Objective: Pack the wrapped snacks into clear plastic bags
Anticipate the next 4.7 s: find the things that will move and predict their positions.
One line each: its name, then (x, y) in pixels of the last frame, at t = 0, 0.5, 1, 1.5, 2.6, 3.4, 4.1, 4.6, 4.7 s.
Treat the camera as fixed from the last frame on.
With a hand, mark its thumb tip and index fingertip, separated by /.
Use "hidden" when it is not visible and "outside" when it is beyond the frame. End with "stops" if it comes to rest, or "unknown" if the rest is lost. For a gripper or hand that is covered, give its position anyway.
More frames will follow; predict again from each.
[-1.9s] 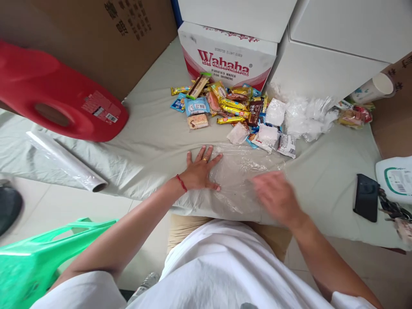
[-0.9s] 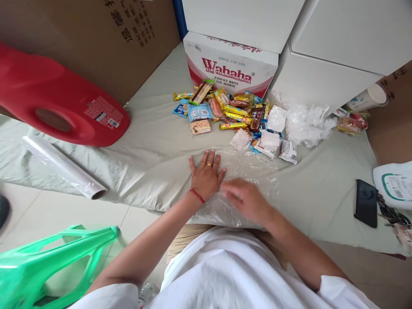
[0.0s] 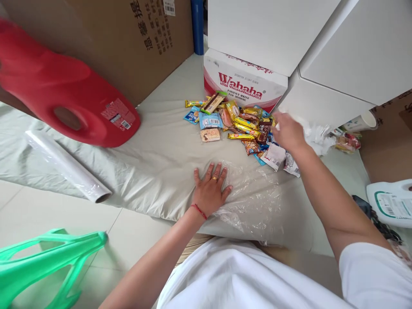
yellow snack bars: (243, 130) (240, 127) (236, 190) (235, 188) (245, 196) (246, 196) (246, 196) (242, 196) (242, 196)
clear plastic sheet: (252, 199) (249, 202) (241, 201) (243, 200) (247, 200) (251, 193) (247, 185) (242, 187) (239, 192)
left hand: (231, 187)/(227, 170) (230, 187)/(227, 170) (223, 181)/(223, 168) (222, 181)/(223, 168) (209, 181)/(207, 168) (214, 195)/(211, 200) (237, 207)/(251, 203) (236, 195)/(241, 192) (235, 195)/(237, 198)
right hand: (271, 128)/(271, 115) (246, 136)/(246, 124) (241, 199)/(237, 181) (238, 195)/(237, 183) (248, 210)/(248, 188) (277, 205)/(273, 209) (248, 172)/(247, 164) (250, 181)/(248, 182) (248, 197)/(240, 194)

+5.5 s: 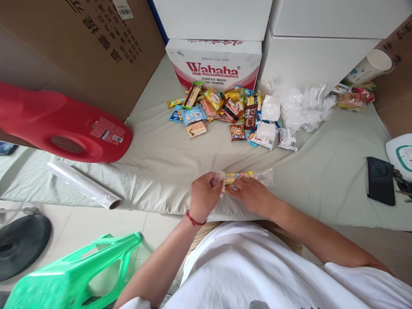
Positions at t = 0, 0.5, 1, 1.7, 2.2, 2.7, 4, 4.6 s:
yellow snack bars: (238, 179) (239, 183) (241, 177) (354, 139) (344, 106) (343, 100) (347, 104) (347, 104)
clear plastic sheet: (242, 179) (243, 182) (242, 178) (354, 139) (344, 106) (343, 100) (347, 104) (347, 104)
clear plastic sheet: (267, 131) (267, 131) (267, 131) (267, 131) (267, 131) (267, 131) (234, 159) (231, 167)
white paper cup: (370, 67) (370, 67) (370, 67) (370, 67) (370, 67) (365, 59) (367, 63) (367, 63)
left hand: (221, 180)/(222, 184) (231, 181)/(225, 172) (242, 191)/(245, 191) (200, 192)/(203, 186) (199, 193)/(203, 190) (199, 191)/(203, 189) (226, 154)/(224, 164) (228, 158)/(225, 170)
right hand: (241, 194)/(226, 190) (261, 179)/(265, 171) (247, 182)/(241, 182) (361, 144)/(363, 147) (354, 89)/(353, 91) (355, 91)/(351, 94) (278, 122)/(285, 126) (239, 165)/(241, 170)

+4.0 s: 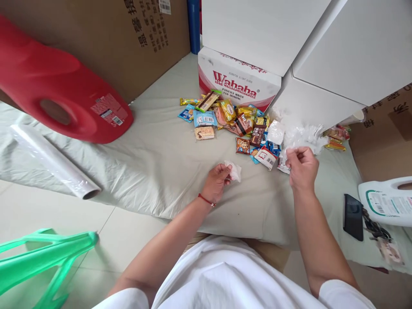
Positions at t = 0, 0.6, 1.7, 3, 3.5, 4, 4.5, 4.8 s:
clear plastic sheet: (234, 171) (229, 178) (245, 179) (246, 183) (239, 175) (233, 179) (228, 181) (240, 183)
left hand: (234, 165)/(227, 174) (237, 170)/(227, 180) (226, 171)/(222, 181) (248, 193)/(252, 195) (222, 172)/(216, 173) (220, 173)/(212, 177) (221, 172)/(213, 179) (227, 176)/(225, 184)
right hand: (286, 148)/(290, 152) (245, 178)/(243, 183) (266, 184)/(265, 185) (271, 178)/(260, 179) (267, 192)/(265, 188) (268, 196)/(267, 190) (241, 189)/(242, 191) (247, 189)/(247, 190)

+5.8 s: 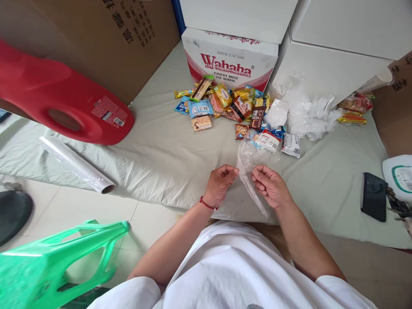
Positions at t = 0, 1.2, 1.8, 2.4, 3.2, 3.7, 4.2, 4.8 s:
clear plastic sheet: (251, 170) (254, 173) (257, 177) (271, 165) (240, 178) (232, 164) (228, 161) (239, 164)
left hand: (241, 170)/(237, 175) (233, 169)/(227, 173) (236, 171)/(229, 175) (268, 172)/(263, 170) (204, 149)/(201, 157) (202, 142)/(202, 147) (191, 154)/(201, 168) (214, 151)/(213, 158)
right hand: (253, 171)/(254, 176) (296, 160)/(297, 160) (269, 167)/(270, 169) (262, 178)/(263, 183) (280, 166)/(284, 171) (253, 156)/(263, 147) (246, 162)/(253, 155) (261, 171)/(267, 166)

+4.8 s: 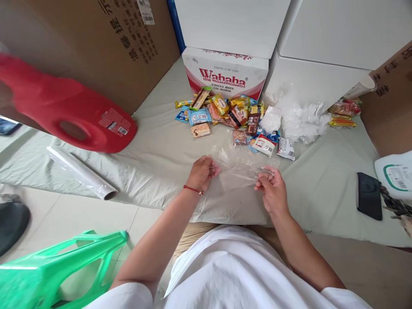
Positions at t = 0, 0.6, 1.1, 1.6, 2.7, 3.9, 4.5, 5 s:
clear plastic sheet: (237, 167) (250, 175) (246, 171) hidden (238, 181) (236, 179) (233, 184) (226, 173)
brown cookie packet: (239, 137) (239, 137) (239, 137) (239, 137) (236, 135) (231, 173) stops
brown cookie packet: (238, 116) (238, 116) (238, 116) (238, 116) (238, 116) (238, 116) (228, 166) (231, 169)
left hand: (213, 156)/(213, 163) (214, 154)/(208, 162) (215, 147)/(210, 152) (227, 162)/(232, 161) (218, 158)/(219, 147) (215, 156)/(218, 147) (215, 156)/(217, 146) (199, 158)/(202, 150)
right hand: (258, 173)/(264, 168) (283, 208)/(284, 210) (225, 200)/(221, 196) unknown

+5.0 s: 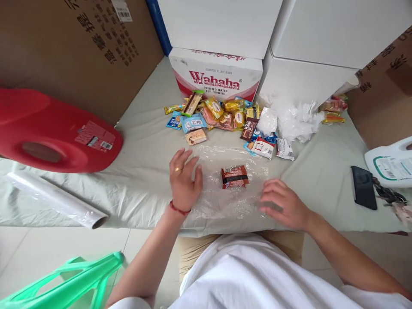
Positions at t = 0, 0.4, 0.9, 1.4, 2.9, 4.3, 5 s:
clear plastic sheet: (230, 182) (232, 181) (229, 168) (231, 167) (222, 178) (248, 176) hidden
brown cookie packet: (235, 180) (235, 180) (235, 180) (235, 178) (222, 179) (245, 177) hidden
brown cookie packet: (234, 176) (234, 176) (234, 176) (236, 174) (223, 177) (248, 174) hidden
left hand: (200, 170)/(202, 160) (201, 211)/(205, 212) (189, 148)/(185, 144) (230, 179)/(236, 174) (205, 178)/(198, 180) (252, 208)/(263, 190) (199, 198)/(200, 193)
right hand: (261, 209)/(255, 200) (268, 210)/(262, 211) (258, 165)/(257, 168) (250, 149)/(248, 147) (231, 192)/(219, 186) (255, 181)/(248, 176) unknown

